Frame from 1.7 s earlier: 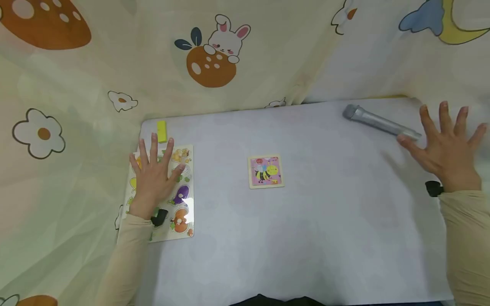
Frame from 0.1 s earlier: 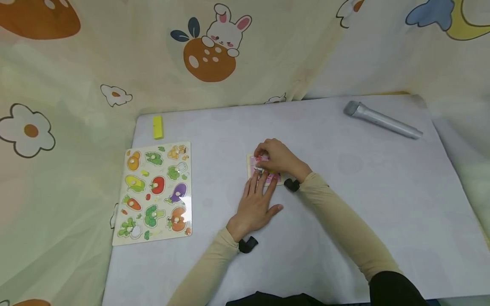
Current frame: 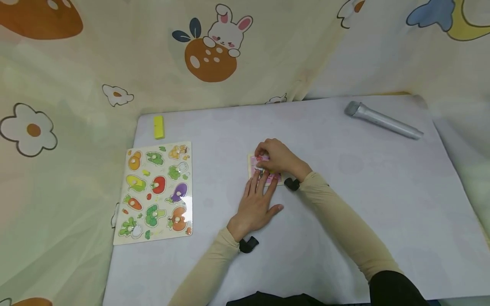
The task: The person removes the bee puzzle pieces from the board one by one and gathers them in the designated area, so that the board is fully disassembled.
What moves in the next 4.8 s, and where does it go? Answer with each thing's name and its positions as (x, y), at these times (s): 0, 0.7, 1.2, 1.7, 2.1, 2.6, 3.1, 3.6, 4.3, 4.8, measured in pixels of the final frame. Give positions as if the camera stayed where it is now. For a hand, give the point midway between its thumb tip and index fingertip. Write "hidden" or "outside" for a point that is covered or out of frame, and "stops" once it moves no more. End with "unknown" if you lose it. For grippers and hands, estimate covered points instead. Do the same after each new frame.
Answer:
pink corner puzzle piece with red mark: (254, 160) (254, 160) (255, 160) (255, 160) (255, 159) (257, 158) (293, 142) (308, 143) (304, 147) (304, 147)
right hand: (259, 161) (257, 160) (257, 160) (257, 160) (256, 162) (258, 159) (297, 142) (312, 142) (307, 147) (306, 146)

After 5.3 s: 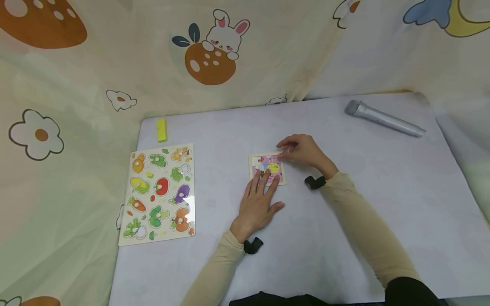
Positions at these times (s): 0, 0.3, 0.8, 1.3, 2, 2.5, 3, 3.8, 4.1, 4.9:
pink edge puzzle piece with red tab: (266, 159) (266, 159) (266, 159) (266, 159) (266, 159) (265, 162) (265, 163) (268, 158) (277, 153) (321, 141)
right hand: (281, 152) (273, 158) (270, 160) (270, 160) (269, 160) (269, 162) (269, 164) (272, 159) (281, 153) (326, 141)

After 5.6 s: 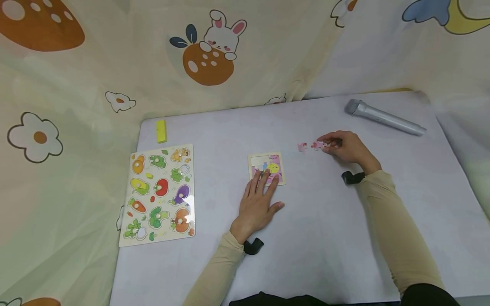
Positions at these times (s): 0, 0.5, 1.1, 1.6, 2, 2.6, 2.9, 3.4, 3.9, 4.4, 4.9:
pink corner puzzle piece with yellow tab: (275, 159) (275, 159) (275, 159) (275, 159) (275, 159) (274, 159) (274, 159) (273, 159) (274, 159) (277, 157) (306, 146)
right hand: (325, 144) (325, 144) (325, 145) (304, 148) (282, 158) (278, 160) (278, 159) (279, 159) (278, 160) (282, 156) (313, 145)

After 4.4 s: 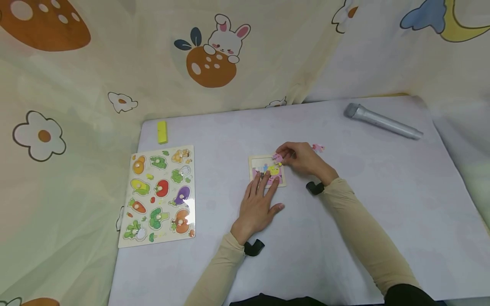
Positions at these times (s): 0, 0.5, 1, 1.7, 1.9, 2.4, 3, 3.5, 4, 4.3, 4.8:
pink corner puzzle piece with yellow tab: (278, 159) (306, 149) (337, 145) (336, 148) stops
right hand: (282, 158) (313, 147) (343, 144) (343, 147) (342, 147) (340, 148) (324, 145) (273, 163) (260, 171) stops

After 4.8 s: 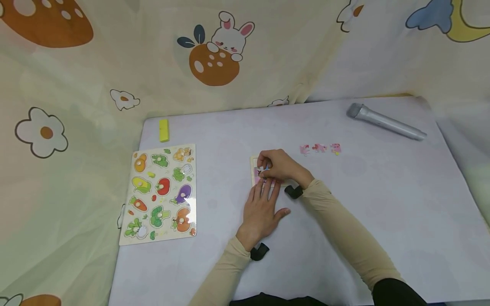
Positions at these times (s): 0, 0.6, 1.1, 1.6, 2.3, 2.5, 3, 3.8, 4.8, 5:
pink puzzle piece with bee tail: (259, 171) (261, 169) (288, 158) (305, 162) (308, 164) (307, 164) (307, 164) hidden hidden (308, 164)
right hand: (262, 172) (264, 169) (290, 158) (309, 163) (312, 165) (313, 165) (313, 164) (291, 162) (271, 170) (271, 170)

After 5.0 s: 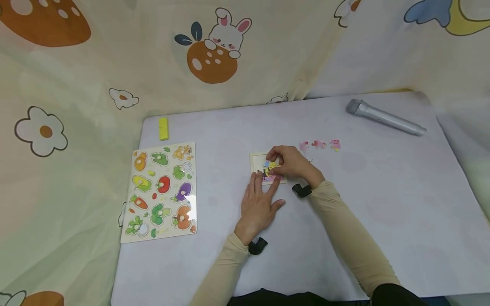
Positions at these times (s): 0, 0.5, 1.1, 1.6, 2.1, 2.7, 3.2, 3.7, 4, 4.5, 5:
puzzle piece with blue wing and bee stripes: (268, 167) (268, 167) (268, 167) (267, 167) (266, 168) (270, 164) (300, 154) (322, 155) stops
right hand: (271, 167) (271, 167) (270, 168) (269, 168) (270, 168) (275, 165) (305, 155) (329, 155) (329, 160) (328, 160) (326, 157)

